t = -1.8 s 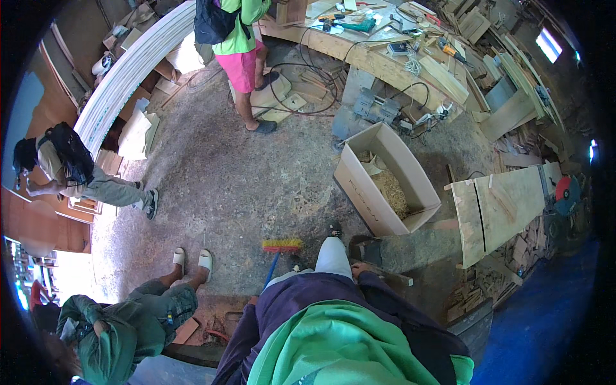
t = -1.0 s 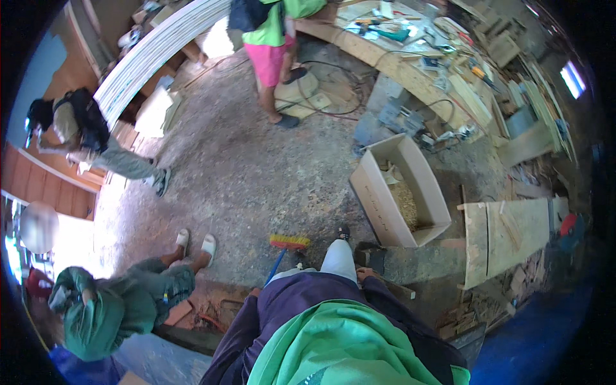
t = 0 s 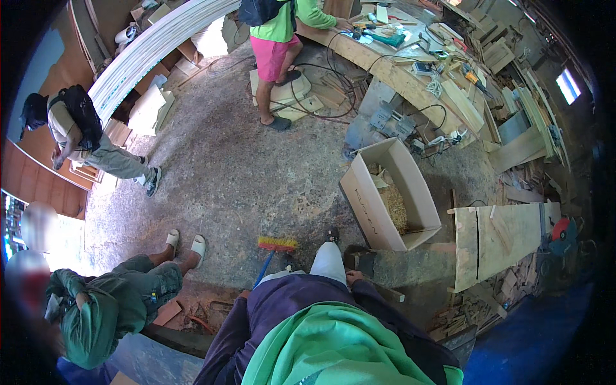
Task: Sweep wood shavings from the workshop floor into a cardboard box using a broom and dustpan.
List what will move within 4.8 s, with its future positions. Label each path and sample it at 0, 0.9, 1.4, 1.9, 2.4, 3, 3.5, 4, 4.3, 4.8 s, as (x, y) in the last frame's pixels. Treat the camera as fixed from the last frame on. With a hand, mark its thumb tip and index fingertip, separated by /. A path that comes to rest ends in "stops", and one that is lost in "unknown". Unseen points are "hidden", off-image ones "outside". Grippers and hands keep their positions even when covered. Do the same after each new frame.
broom with blue handle and yellow-red bristles: (270, 256) (268, 263) (259, 269) (255, 220) (278, 199) (296, 231) (313, 217) stops
left hand: (256, 294)/(250, 295) (260, 294)/(255, 295) (261, 300)/(256, 303) (264, 274)/(262, 279) (280, 253)/(277, 258) (281, 268)/(280, 259) (298, 263)/(293, 252) (302, 262)/(298, 251) (302, 265)/(298, 253) (302, 268)/(299, 256)
right hand: (345, 276)/(345, 274) (346, 277)/(347, 276) (348, 268)/(348, 267) (340, 231)/(340, 231) (352, 226)/(352, 226) (346, 265)/(347, 262) (353, 246)/(351, 244) (357, 245)/(357, 244) stops

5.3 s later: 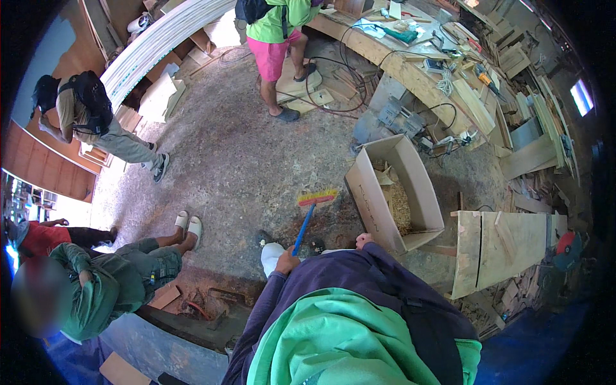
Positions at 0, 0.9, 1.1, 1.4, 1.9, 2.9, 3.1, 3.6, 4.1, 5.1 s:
broom with blue handle and yellow-red bristles: (309, 214) (309, 211) (306, 211) (302, 212) (305, 210) (304, 213) (301, 214) (299, 214) (293, 223) (290, 225)

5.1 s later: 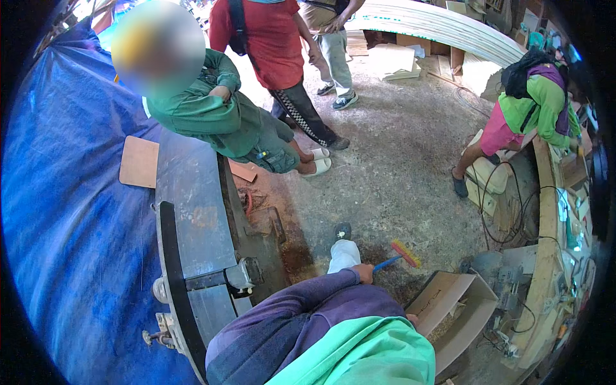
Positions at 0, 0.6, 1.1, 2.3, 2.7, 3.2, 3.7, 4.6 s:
broom with blue handle and yellow-red bristles: (392, 260) (404, 260) (406, 265) (407, 265) (399, 264) (393, 263) stops

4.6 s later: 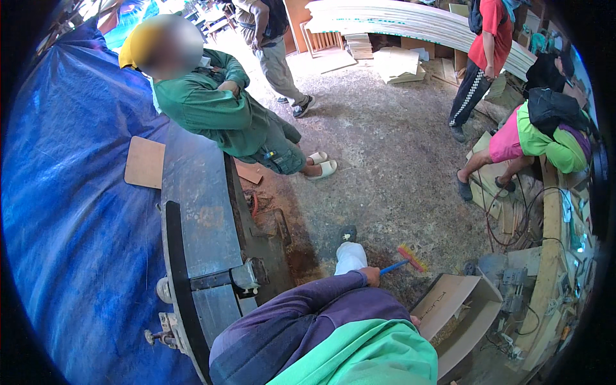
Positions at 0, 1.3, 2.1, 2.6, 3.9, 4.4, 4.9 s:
broom with blue handle and yellow-red bristles: (398, 264) (401, 264) (415, 267) stops

